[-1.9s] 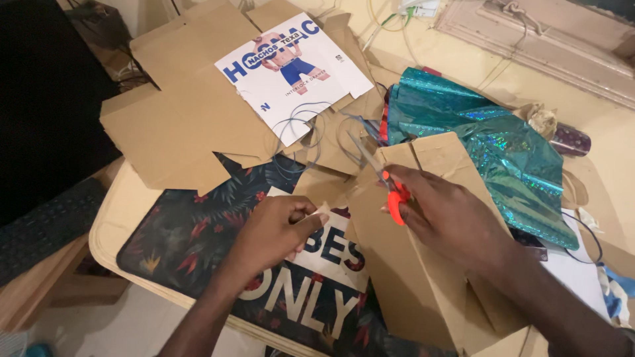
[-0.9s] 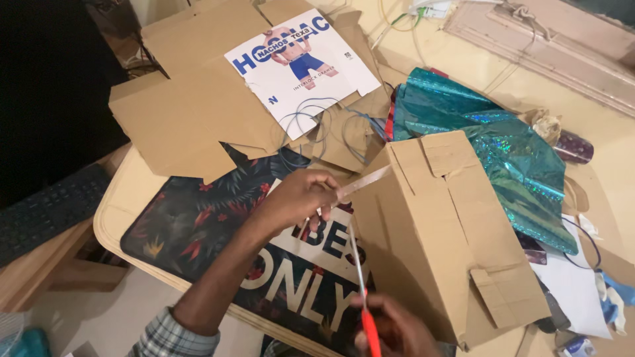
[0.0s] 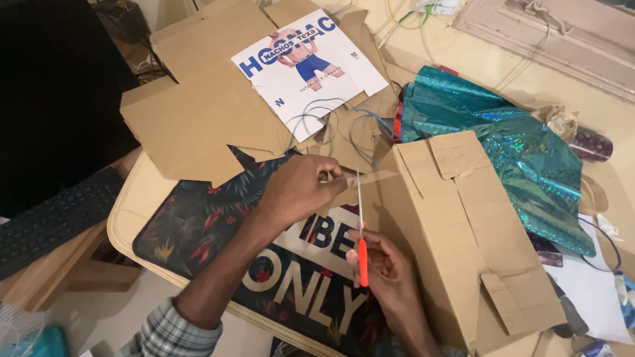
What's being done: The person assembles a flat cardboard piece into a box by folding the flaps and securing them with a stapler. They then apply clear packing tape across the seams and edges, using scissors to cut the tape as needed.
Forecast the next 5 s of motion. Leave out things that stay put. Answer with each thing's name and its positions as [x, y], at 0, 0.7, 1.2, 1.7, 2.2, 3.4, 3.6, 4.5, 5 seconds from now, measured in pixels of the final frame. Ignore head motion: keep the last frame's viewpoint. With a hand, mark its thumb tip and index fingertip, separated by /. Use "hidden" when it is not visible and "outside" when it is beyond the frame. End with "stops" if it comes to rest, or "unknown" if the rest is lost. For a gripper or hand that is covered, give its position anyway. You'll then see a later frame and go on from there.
orange-handled scissors: [362, 238] [356, 233] [334, 271] [338, 245] stops
roll of clear tape: [331, 178] [330, 178] [283, 189] [283, 210] [282, 215] [391, 144] [389, 145] [464, 246] [443, 263]
folded brown cardboard box: [462, 240] [462, 240] [462, 240] [462, 240] [462, 240] [476, 242] [476, 240] stops
left hand: [350, 184]/[339, 183] [345, 184]/[336, 183] [300, 189]/[292, 193] [303, 206]/[300, 210] [305, 206]/[295, 214] [422, 162]/[398, 135] [421, 164]/[396, 137] [487, 267]/[492, 254] [475, 302]/[475, 279]
right hand: [348, 258]/[349, 236] [344, 251]/[346, 226] [348, 289]/[342, 261] [337, 242]/[342, 212] [353, 224]/[365, 195] [447, 223]/[464, 147] [460, 204]/[479, 139] [531, 284]/[528, 244] [502, 291]/[491, 279]

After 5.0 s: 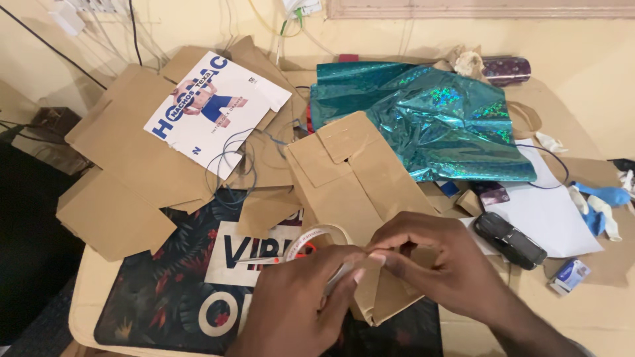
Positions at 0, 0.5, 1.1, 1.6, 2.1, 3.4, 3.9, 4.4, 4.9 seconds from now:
orange-handled scissors: [283, 259] [283, 259] [283, 259] [283, 259] [283, 259] [283, 259] [283, 259] [303, 255] [304, 279]
roll of clear tape: [319, 255] [300, 279] [249, 223] [252, 222] [258, 228] [287, 222] [277, 230] [264, 246] [263, 239]
left hand: [355, 279]/[356, 256] [288, 312]/[297, 276] [256, 215]/[250, 228] [274, 213]/[256, 237] [283, 215]/[257, 234] [305, 214]/[284, 236] [286, 224]/[288, 239] [272, 245]/[281, 242] [279, 242]/[275, 242]
right hand: [384, 257]/[374, 250] [437, 180]/[435, 184] [464, 127]/[455, 131] [466, 143]/[462, 153] [487, 135]/[479, 143] [444, 189]/[405, 180] [434, 296]/[418, 243] [311, 295]/[283, 262] [307, 295]/[308, 280]

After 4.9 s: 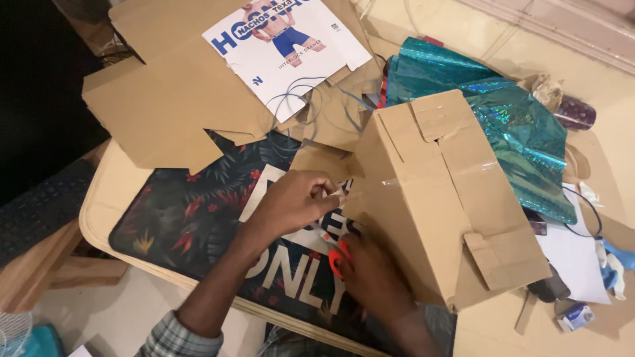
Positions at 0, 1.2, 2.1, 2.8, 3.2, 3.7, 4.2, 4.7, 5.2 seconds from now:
orange-handled scissors: [331, 244] [362, 252] [348, 262] [360, 252] stops
roll of clear tape: [323, 192] [335, 190] [295, 202] [301, 184] [391, 147] [391, 146] [403, 142] [397, 149] [433, 229]
folded brown cardboard box: [444, 200] [444, 200] [444, 200] [444, 200] [455, 200] [458, 196] [458, 194] [457, 195] [467, 194]
left hand: [343, 201]/[331, 199] [354, 196]/[348, 197] [318, 198]/[305, 205] [329, 175]/[324, 181] [430, 165]/[401, 134] [423, 164]/[402, 128] [426, 164]/[414, 123] [425, 166]/[408, 132] [460, 251]/[468, 237]
right hand: [339, 261]/[344, 247] [351, 276]/[352, 248] [351, 302]/[357, 272] [380, 339]/[356, 309] [453, 263]/[485, 172] [434, 245]/[471, 150] [449, 219]/[493, 151] [475, 236]/[516, 159] [496, 257]/[486, 215]

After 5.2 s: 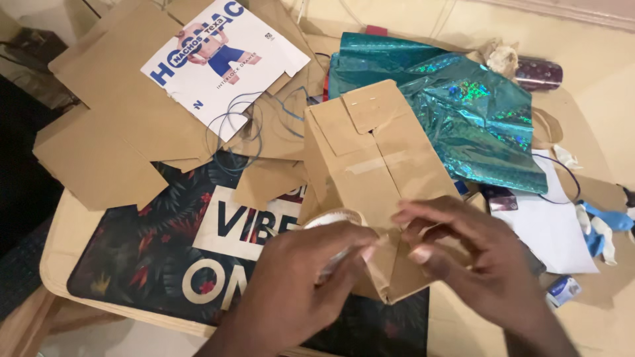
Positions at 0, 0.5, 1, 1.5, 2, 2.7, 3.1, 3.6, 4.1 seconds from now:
orange-handled scissors: [314, 261] [314, 261] [314, 261] [314, 261] [314, 261] [314, 261] [314, 261] [314, 261] [311, 276]
roll of clear tape: [334, 238] [333, 277] [340, 284] [293, 253] [302, 245] [313, 238] [316, 238] [322, 239] [309, 246]
left hand: [362, 256]/[372, 240] [361, 289]/[366, 274] [329, 306]/[325, 288] [305, 256]/[293, 264] [323, 243]/[314, 241] [335, 235]/[321, 252] [336, 239]/[325, 255] [322, 243]/[325, 247] [305, 254]/[318, 248]
right hand: [417, 252]/[405, 209] [387, 283]/[385, 267] [496, 215]/[490, 221] [535, 162]/[524, 170] [545, 160]/[536, 169] [435, 214]/[424, 214] [539, 217]/[479, 184] [516, 322]/[486, 296] [331, 289]/[318, 257]

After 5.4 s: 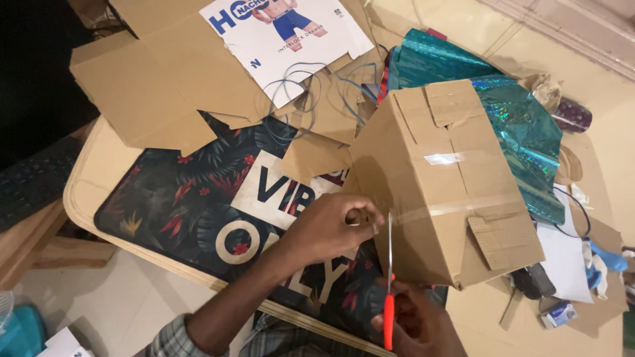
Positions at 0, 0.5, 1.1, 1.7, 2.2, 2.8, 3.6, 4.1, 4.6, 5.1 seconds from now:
orange-handled scissors: [389, 290] [390, 278] [355, 281] [356, 271] stops
roll of clear tape: [359, 218] [364, 212] [324, 213] [337, 231] [383, 290] [391, 287] [341, 238] [343, 247] [355, 239] [353, 237]
left hand: [378, 231]/[379, 222] [388, 216]/[378, 210] [345, 212]/[336, 208] [355, 234]/[355, 231] [401, 304]/[398, 289] [403, 314]/[390, 302] [352, 242]/[340, 242] [367, 248]/[352, 245] [383, 244]/[364, 255] [376, 241]/[366, 251]
right hand: [374, 318]/[381, 283] [380, 309]/[383, 272] [366, 293]/[365, 266] [378, 260]/[392, 222] [408, 306]/[416, 293] [557, 248]/[548, 242] [571, 228]/[560, 230] [581, 247]/[567, 252] [467, 261]/[473, 233] [552, 336]/[514, 301]

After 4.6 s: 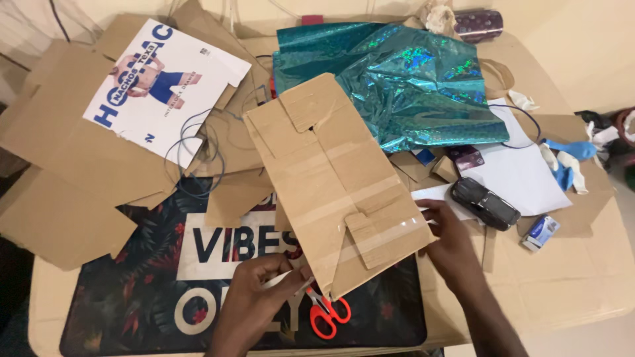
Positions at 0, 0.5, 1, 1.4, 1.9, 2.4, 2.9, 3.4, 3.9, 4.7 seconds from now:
orange-handled scissors: [317, 300] [317, 300] [324, 307] [365, 346] [387, 338] [348, 321] [307, 322] [330, 314] [324, 303] [324, 303]
roll of clear tape: [280, 279] [279, 276] [282, 289] [275, 288] [268, 305] [257, 293] [242, 301] [264, 314] outside [337, 350]
left hand: [307, 272]/[299, 287] [300, 271]/[301, 281] [279, 299]/[292, 295] [295, 288]/[287, 288] [286, 301]/[286, 304] [271, 288]/[272, 285] [257, 290]/[255, 289] [266, 307]/[273, 299] outside/[327, 352] outside/[331, 352]
right hand: [418, 236]/[415, 204] [495, 293]/[459, 266] [340, 335]/[331, 294] outside/[378, 351] [397, 348]/[389, 337] [351, 354]/[347, 313] outside/[318, 330] [333, 340]/[331, 290] [350, 349]/[348, 341] [383, 350]/[387, 349]

